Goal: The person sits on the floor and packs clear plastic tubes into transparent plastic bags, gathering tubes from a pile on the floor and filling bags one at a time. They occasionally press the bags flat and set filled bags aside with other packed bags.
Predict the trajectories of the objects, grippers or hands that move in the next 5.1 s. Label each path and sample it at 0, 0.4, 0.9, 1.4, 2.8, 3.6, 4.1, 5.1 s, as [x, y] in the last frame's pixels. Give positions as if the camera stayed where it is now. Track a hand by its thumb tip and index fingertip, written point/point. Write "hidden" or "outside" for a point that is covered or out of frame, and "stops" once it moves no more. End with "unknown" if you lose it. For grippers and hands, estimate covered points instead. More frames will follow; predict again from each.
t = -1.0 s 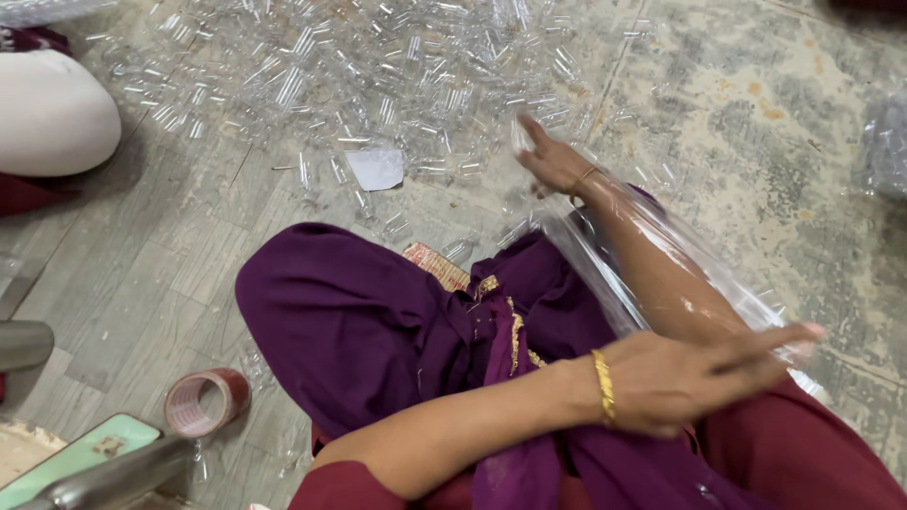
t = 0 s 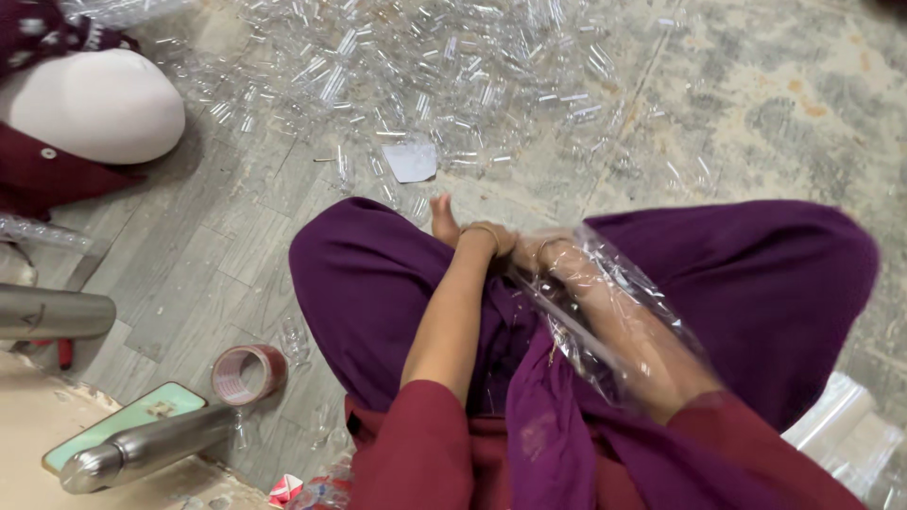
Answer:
transparent plastic bag: [616, 312] [682, 361] [660, 328] [647, 298] [608, 299] [435, 316] [446, 340] [467, 344]
left hand: [516, 236]/[507, 237] [554, 275]/[542, 275] [530, 285]/[506, 286] [506, 274]/[497, 270] [483, 236]/[481, 246] [360, 179]/[358, 161] [407, 220]/[369, 190] [514, 218]/[518, 214]
right hand: [510, 251]/[523, 215] [562, 290]/[561, 271] [528, 287]/[532, 283] [540, 238]/[546, 196] [517, 192]/[524, 178] [429, 364]/[403, 365] [613, 257]/[592, 267] [540, 223]/[530, 194]

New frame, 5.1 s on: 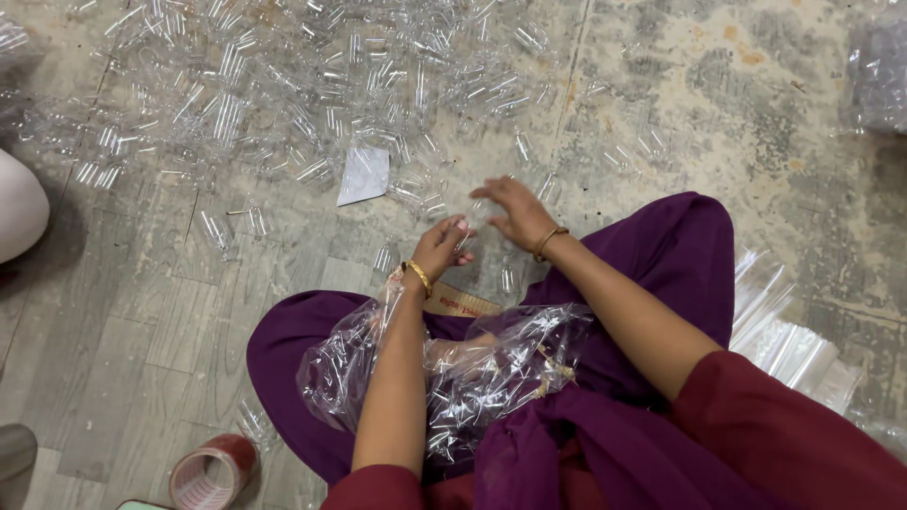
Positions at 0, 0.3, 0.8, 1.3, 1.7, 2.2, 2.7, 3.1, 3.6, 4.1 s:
small bunch of clear plastic tubes: [472, 224] [466, 236] [471, 229] [472, 228] [468, 233] [451, 243] [399, 220] [394, 222] [410, 212] [412, 211]
left hand: [464, 223]/[467, 214] [465, 227]/[461, 213] [471, 235]/[466, 219] [479, 247]/[465, 218] [481, 248]/[466, 221] [460, 257]/[445, 224] [414, 220]/[379, 194] [412, 223]/[378, 196] [423, 220]/[395, 187] [426, 218]/[396, 187]
right hand: [492, 222]/[476, 195] [486, 242]/[457, 213] [496, 213]/[490, 190] [498, 212]/[493, 189] [496, 222]/[481, 207] [480, 227]/[473, 210] [495, 208]/[486, 187] [496, 211]/[490, 188] [497, 211]/[493, 185] [499, 210]/[497, 176]

